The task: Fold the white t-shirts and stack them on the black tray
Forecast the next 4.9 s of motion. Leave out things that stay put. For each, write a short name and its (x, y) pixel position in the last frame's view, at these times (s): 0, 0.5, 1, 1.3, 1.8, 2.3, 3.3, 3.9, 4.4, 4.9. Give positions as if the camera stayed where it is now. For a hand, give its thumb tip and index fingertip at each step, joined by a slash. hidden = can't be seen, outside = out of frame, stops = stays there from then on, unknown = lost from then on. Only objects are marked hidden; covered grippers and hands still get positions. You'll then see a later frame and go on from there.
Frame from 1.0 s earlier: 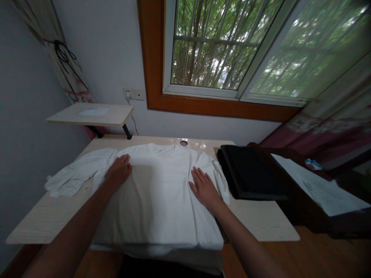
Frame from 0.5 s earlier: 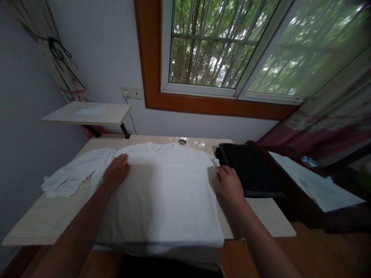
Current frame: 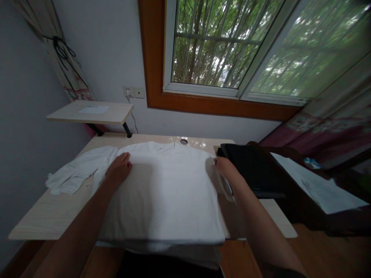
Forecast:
left hand: (129, 162)/(130, 155) (130, 163)/(131, 155) (129, 163)/(132, 155) (129, 163)/(132, 155) (129, 163)/(132, 155) (148, 168)/(153, 161) (178, 164)/(174, 160) unknown

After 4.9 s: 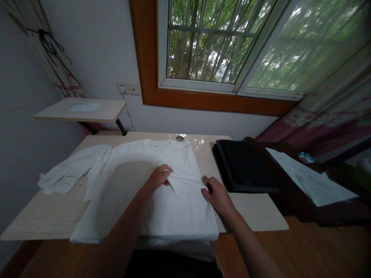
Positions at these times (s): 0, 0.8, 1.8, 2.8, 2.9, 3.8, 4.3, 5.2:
left hand: (169, 174)/(172, 172) (177, 186)/(177, 177) (159, 168)/(161, 161) (160, 167)/(162, 160) (160, 167)/(162, 160) (163, 169)/(166, 163) (165, 169)/(168, 163) (165, 169)/(167, 160)
right hand: (206, 189)/(204, 186) (212, 191)/(204, 185) (197, 151)/(195, 148) (194, 144)/(193, 142) (192, 146)/(190, 143) (190, 157)/(189, 150) (191, 159)/(190, 150) (187, 173)/(190, 161)

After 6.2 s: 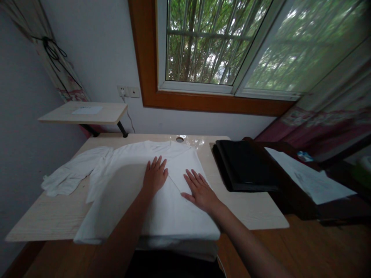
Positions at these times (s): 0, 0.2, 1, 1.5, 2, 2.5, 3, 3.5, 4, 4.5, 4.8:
right hand: (184, 194)/(184, 175) (184, 193)/(185, 175) (181, 157)/(187, 149) (184, 157)/(187, 150) (192, 157)/(193, 154) (197, 158)/(201, 156) (203, 156)/(206, 154) (194, 157)/(196, 152) (192, 155)/(197, 148) (188, 154)/(189, 148) (181, 152)/(182, 145)

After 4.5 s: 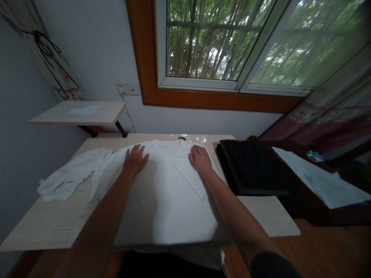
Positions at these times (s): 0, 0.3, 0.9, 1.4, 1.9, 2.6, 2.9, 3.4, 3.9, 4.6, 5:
left hand: (147, 155)/(144, 147) (147, 155)/(144, 147) (147, 155)/(144, 147) (148, 153)/(145, 146) (149, 154)/(145, 146) (138, 165)/(138, 157) (139, 170)/(139, 160) (105, 179)/(104, 171) unknown
right hand: (190, 155)/(192, 148) (183, 153)/(184, 145) (188, 150)/(188, 145) (192, 151)/(193, 145) (192, 151)/(194, 145) (183, 170)/(184, 160) (187, 168)/(187, 161) (195, 167)/(193, 161) stops

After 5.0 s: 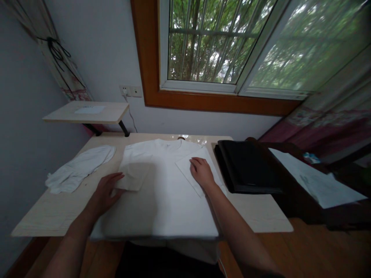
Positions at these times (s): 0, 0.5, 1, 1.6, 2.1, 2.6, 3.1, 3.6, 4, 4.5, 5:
left hand: (123, 189)/(124, 176) (122, 188)/(119, 175) (116, 187)/(118, 176) (119, 186)/(121, 179) (119, 187)/(117, 174) (115, 187)/(116, 174) (113, 190)/(120, 183) (113, 190)/(120, 184) (113, 191)/(120, 184) (112, 193)/(119, 186) (133, 165)/(132, 157)
right hand: (193, 166)/(189, 160) (150, 178)/(148, 172) (147, 171)/(152, 164) (146, 171)/(147, 161) (149, 167)/(145, 163) (151, 170)/(149, 165) (153, 167)/(152, 160) (156, 159)/(155, 159) (159, 157)/(158, 158) (159, 159)/(158, 159) (157, 161)/(158, 158)

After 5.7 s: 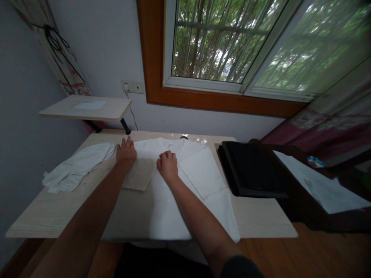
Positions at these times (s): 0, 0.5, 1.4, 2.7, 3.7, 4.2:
left hand: (134, 149)/(135, 142) (141, 157)/(139, 150) (145, 159)/(144, 151) (158, 159)/(159, 159) (142, 190)/(143, 190) (141, 197)/(146, 192)
right hand: (160, 160)/(160, 157) (163, 159)/(161, 154) (201, 162)/(202, 155) stops

